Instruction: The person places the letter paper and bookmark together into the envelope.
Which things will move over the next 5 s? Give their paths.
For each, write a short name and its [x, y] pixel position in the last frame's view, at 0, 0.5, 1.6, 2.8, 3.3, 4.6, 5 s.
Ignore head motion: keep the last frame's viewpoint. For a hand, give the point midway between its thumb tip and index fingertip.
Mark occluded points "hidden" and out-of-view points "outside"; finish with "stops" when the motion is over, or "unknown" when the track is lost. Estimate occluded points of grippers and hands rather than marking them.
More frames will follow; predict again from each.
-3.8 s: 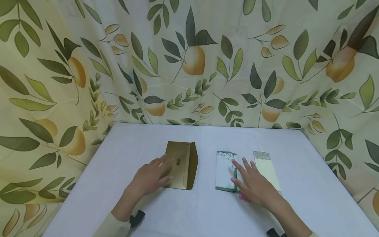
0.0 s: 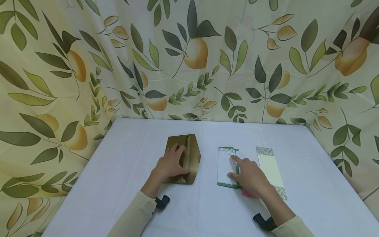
white letter paper with green border: [229, 167] [228, 167] [226, 166] [227, 162] [227, 159] [224, 158] [223, 156]
right hand: [237, 166] [237, 167] [235, 168] [236, 162] [237, 159] [236, 156] [235, 155]

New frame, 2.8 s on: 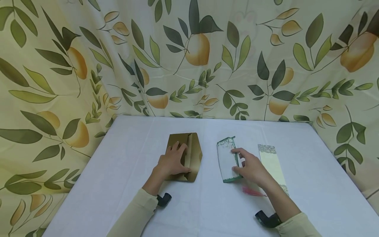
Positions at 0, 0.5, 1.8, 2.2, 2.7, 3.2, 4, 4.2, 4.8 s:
white letter paper with green border: [229, 160] [229, 157] [226, 156] [225, 154] [222, 157] [218, 160] [211, 156] [209, 155] [205, 154]
right hand: [238, 160] [238, 157] [238, 154] [236, 153] [235, 154] [230, 158] [223, 153] [221, 152] [217, 152]

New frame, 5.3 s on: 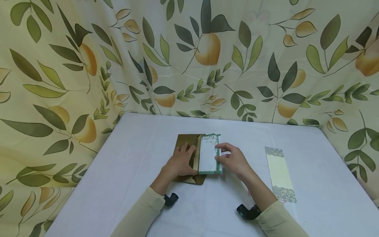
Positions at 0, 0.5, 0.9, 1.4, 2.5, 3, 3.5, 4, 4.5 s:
white letter paper with green border: [210, 154] [209, 153] [209, 152] [208, 153] [204, 153] [203, 154] [200, 154] stops
right hand: [222, 152] [221, 151] [222, 150] [221, 151] [216, 152] [214, 154] [211, 154] [209, 155] [207, 155]

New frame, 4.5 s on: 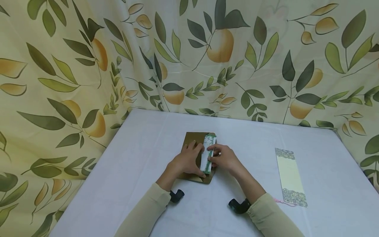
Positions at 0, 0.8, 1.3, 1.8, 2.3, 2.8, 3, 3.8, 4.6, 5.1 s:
right hand: [215, 154] [216, 152] [214, 151] [213, 152] [212, 152] [210, 152] [211, 152] [221, 152] [232, 155] [243, 159]

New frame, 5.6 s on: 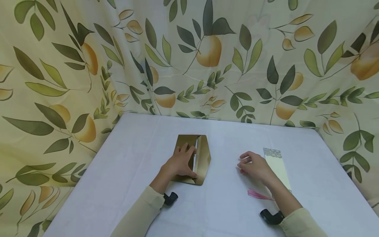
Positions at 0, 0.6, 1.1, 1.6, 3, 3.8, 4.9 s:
cream bookmark with pink tassel: [278, 172] [278, 172] [278, 172] [278, 172] [277, 173] [277, 173] [270, 175]
right hand: [245, 162] [264, 166] [279, 168] [284, 170] [286, 171] [285, 168] [276, 171]

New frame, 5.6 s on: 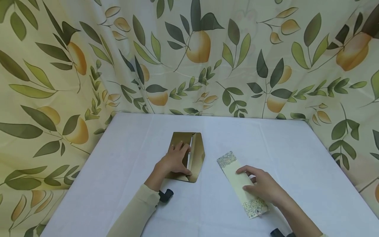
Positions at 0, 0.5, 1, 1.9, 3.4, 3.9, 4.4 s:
cream bookmark with pink tassel: [242, 183] [242, 180] [250, 166] [247, 151] [201, 145] [200, 150] [200, 153]
right hand: [247, 181] [247, 178] [254, 163] [252, 148] [207, 142] [207, 147] [207, 151]

